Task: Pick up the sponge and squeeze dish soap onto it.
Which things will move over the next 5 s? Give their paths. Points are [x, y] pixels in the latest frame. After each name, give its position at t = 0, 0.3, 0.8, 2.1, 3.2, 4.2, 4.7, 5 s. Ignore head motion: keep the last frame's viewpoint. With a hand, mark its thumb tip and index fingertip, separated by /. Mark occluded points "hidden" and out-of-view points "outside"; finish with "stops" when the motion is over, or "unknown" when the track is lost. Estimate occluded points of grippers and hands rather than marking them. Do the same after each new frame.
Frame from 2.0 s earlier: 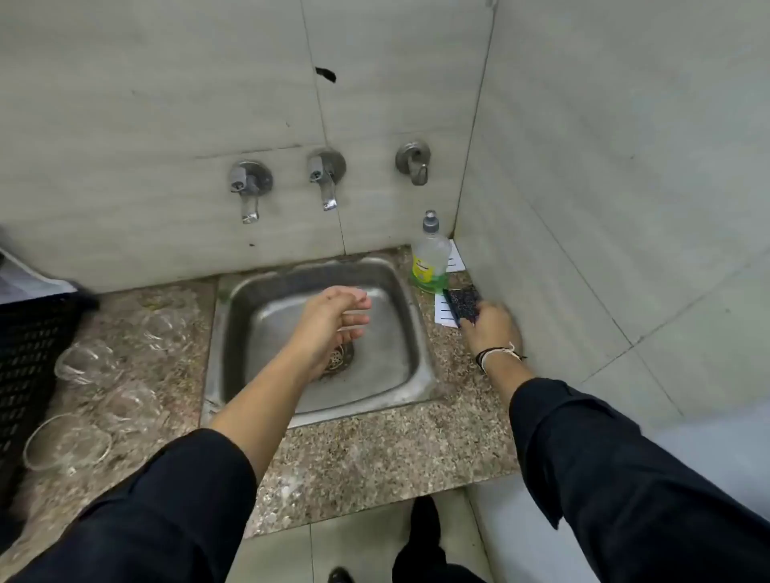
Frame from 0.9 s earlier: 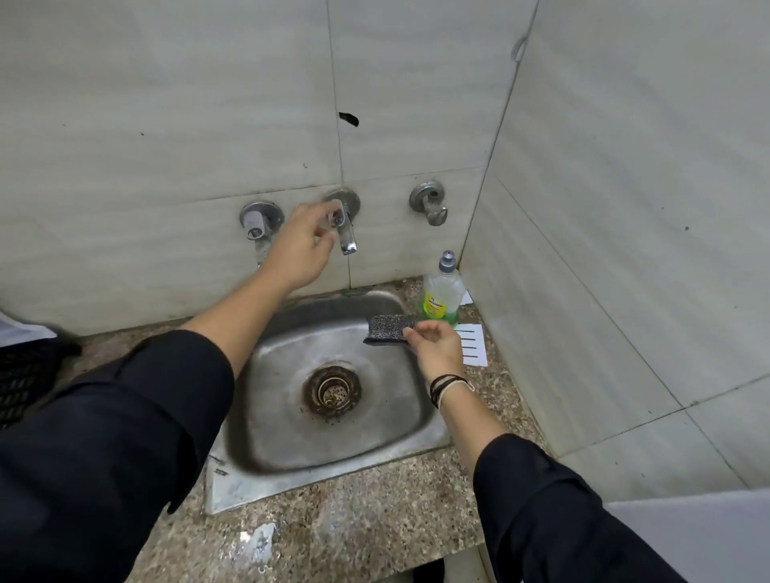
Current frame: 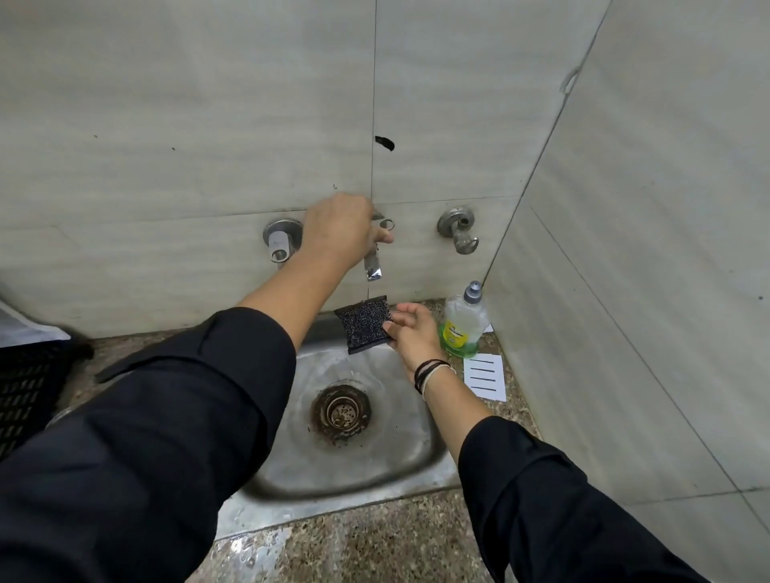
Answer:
dark scouring sponge: [363, 323] [355, 324] [349, 315] [355, 306] [395, 334] [391, 354] [388, 359] [389, 351]
green dish soap bottle: [464, 322] [464, 322] [464, 322] [464, 322] [467, 315] [471, 306] [479, 310] [471, 314]
chrome tap handle: [377, 225] [376, 225] [377, 224] [378, 227] [365, 235] stops
left hand: [393, 231]/[364, 223] [394, 232]/[363, 224] [396, 229]/[370, 225] [385, 231]/[381, 222] [383, 341]/[384, 341] [378, 351]/[377, 353] stops
right hand: [385, 328]/[394, 311] [376, 327]/[386, 310] [369, 316]/[380, 298] [375, 320]/[381, 304] [449, 333]/[468, 338] [481, 333]/[451, 303] [480, 334]/[457, 306] [471, 345]/[479, 314]

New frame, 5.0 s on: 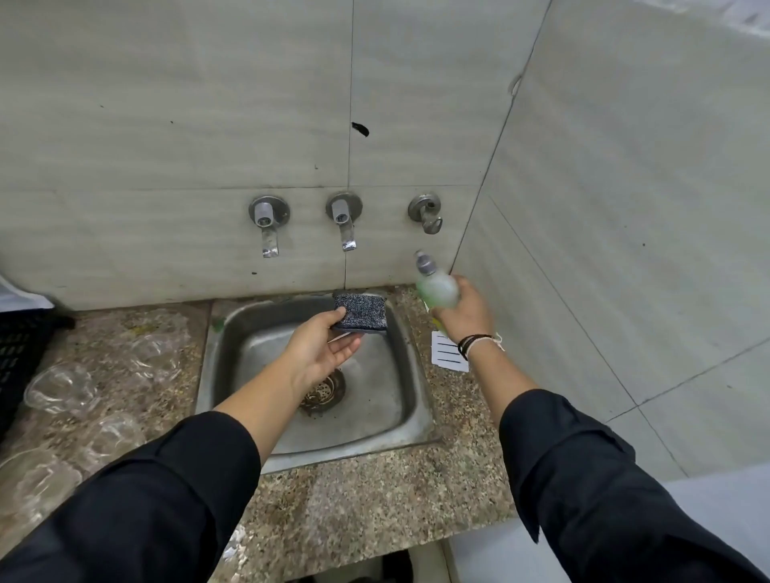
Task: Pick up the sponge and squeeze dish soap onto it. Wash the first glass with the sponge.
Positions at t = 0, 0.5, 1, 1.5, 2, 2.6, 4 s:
dark scouring sponge: [361, 313] [357, 310] [347, 337] [234, 398] [200, 416] [270, 362] [238, 341]
green dish soap bottle: [437, 288] [449, 270] stops
clear glass cup: [111, 441] [111, 441] [111, 441] [111, 441] [107, 448] [188, 366] [221, 344]
left hand: [348, 314]/[348, 317] [343, 311]/[345, 314] [334, 339]/[332, 341] [196, 436]/[204, 433] [146, 469]/[148, 462] [189, 381]/[199, 404] [230, 359]/[236, 376]
right hand: [434, 311]/[442, 285] [438, 274]/[458, 271] [385, 336]/[395, 332] [251, 414]/[244, 407] [219, 429]/[213, 422] [286, 378]/[293, 367] [245, 358]/[231, 345]

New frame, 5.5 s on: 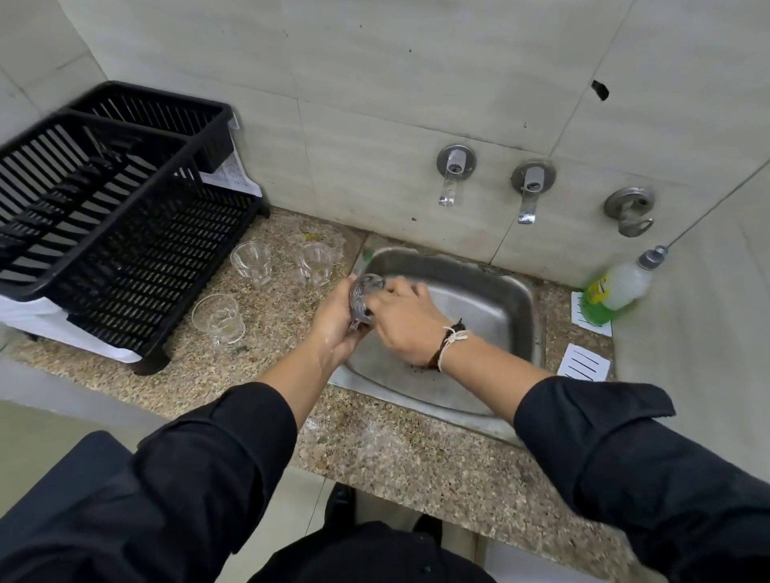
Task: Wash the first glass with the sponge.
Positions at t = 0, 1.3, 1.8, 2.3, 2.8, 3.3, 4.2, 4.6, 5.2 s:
dark scouring sponge: [368, 301] [374, 310] [414, 294] [405, 298] [396, 322] [412, 296] [418, 291] [427, 282] [447, 293]
clear glass cup: [363, 301] [375, 310] [376, 323] [385, 319] [384, 306] [399, 307] [387, 296] [400, 293] [419, 296]
left hand: [359, 281]/[371, 286] [362, 291]/[374, 295] [359, 289]/[380, 303] [398, 338]/[380, 309] [394, 331]/[385, 300] [410, 329]/[396, 298] [386, 306]/[383, 288] [394, 301]/[388, 289] [417, 308]/[406, 296]
right hand: [378, 315]/[374, 314] [391, 333]/[374, 318] [426, 310]/[421, 287] [405, 319]/[399, 295] [416, 338]/[397, 307] [417, 318]/[409, 288] [406, 302]/[412, 277] [409, 293]/[414, 291] [435, 299]/[434, 300]

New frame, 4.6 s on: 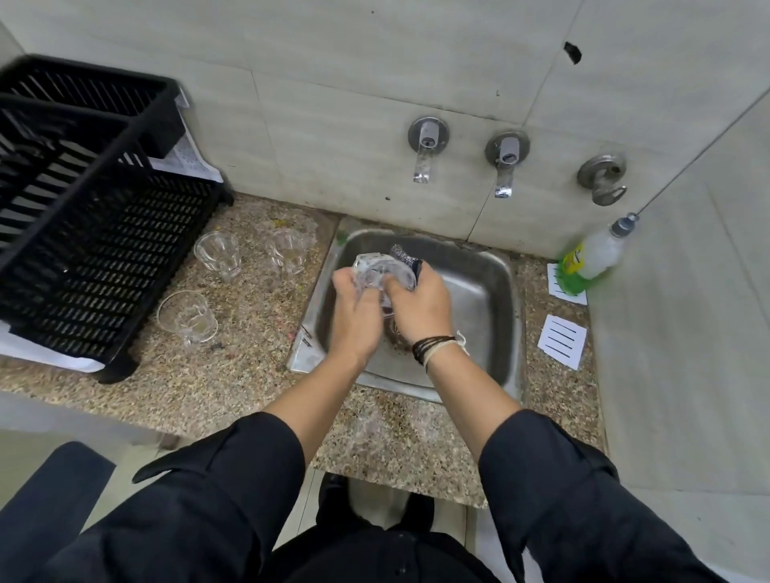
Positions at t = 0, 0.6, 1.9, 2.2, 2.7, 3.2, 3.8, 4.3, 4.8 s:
dark scouring sponge: [407, 263] [428, 274] [427, 260] [425, 256] [406, 280] [415, 269] [422, 257] [427, 263] [426, 261]
clear glass cup: [380, 276] [399, 278] [386, 258] [383, 256] [358, 273] [378, 297] [387, 278] [385, 284] [379, 279]
left hand: [373, 285]/[366, 274] [398, 291]/[386, 279] [391, 278]/[394, 277] [391, 282]/[397, 278] [365, 287]/[372, 276] [382, 290]/[379, 279] [393, 274]/[394, 259] [390, 273]/[391, 265] [382, 266]/[384, 259]
right hand: [389, 276]/[394, 274] [416, 281]/[415, 282] [397, 252]/[396, 267] [401, 252]/[400, 267] [396, 291]/[393, 278] [412, 294]/[400, 286] [427, 279]/[415, 274] [426, 280]/[419, 282] [424, 275]/[418, 281]

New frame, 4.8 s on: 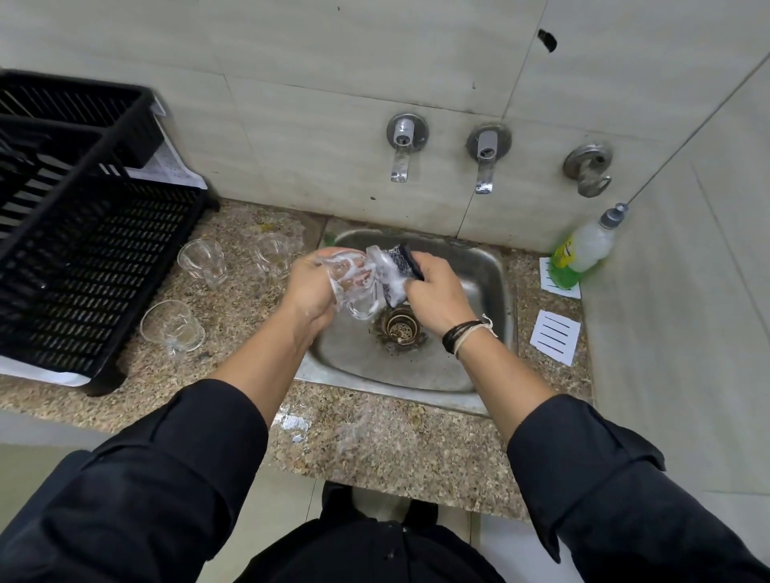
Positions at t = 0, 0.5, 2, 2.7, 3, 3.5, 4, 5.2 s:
dark scouring sponge: [403, 263] [404, 263] [422, 271] [409, 302] [422, 272] [413, 268] [369, 285] [374, 270]
clear glass cup: [359, 282] [358, 270] [375, 280] [376, 284] [376, 293] [389, 293] [357, 284] [364, 263]
left hand: [361, 269]/[362, 262] [353, 269]/[353, 255] [375, 275]/[375, 265] [374, 270]/[375, 247] [376, 288]/[379, 277] [374, 288]/[383, 267] [365, 301]/[362, 282] [374, 276]/[377, 266]
right hand: [400, 277]/[397, 284] [408, 281]/[397, 264] [416, 285]/[406, 272] [397, 262]/[382, 271] [401, 273]/[414, 280] [407, 295]/[422, 253] [384, 296]/[373, 277] [388, 282]/[370, 252]

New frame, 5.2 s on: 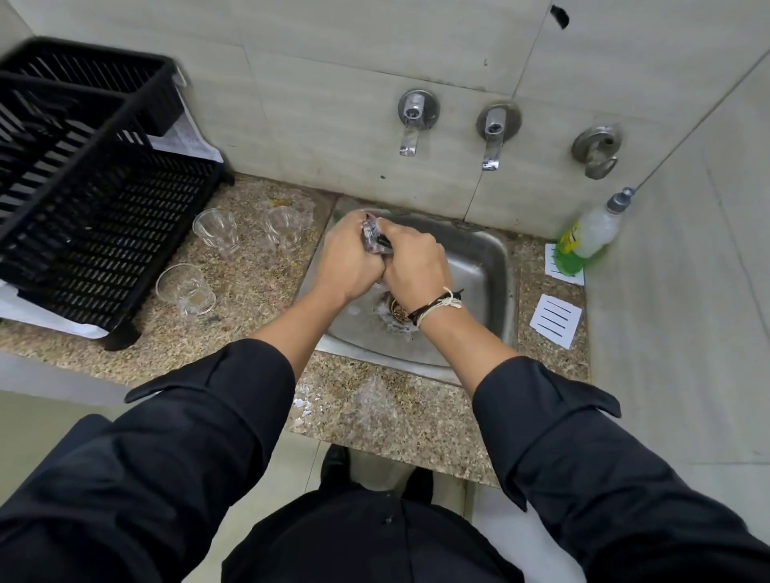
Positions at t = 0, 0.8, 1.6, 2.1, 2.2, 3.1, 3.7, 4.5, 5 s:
dark scouring sponge: [378, 238] [384, 238] [389, 203] [402, 212] [396, 217] [373, 264] [402, 240] [373, 217] [389, 235]
clear glass cup: [368, 231] [351, 240] [365, 222] [365, 215] [361, 217] [342, 225] [354, 240] stops
left hand: [378, 244]/[381, 233] [354, 245]/[349, 226] [365, 216]/[377, 206] [362, 225]/[366, 207] [357, 230]/[360, 210] [346, 222]/[352, 221] [349, 246]/[350, 233] [356, 234]/[354, 234] [351, 236]/[347, 221]
right hand: [390, 249]/[375, 221] [372, 252]/[375, 236] [379, 217]/[380, 213] [381, 220]/[380, 228] [379, 227]/[376, 234] [362, 246]/[360, 240] [402, 224]/[399, 217] [375, 204]/[366, 209] [383, 230]/[377, 230]

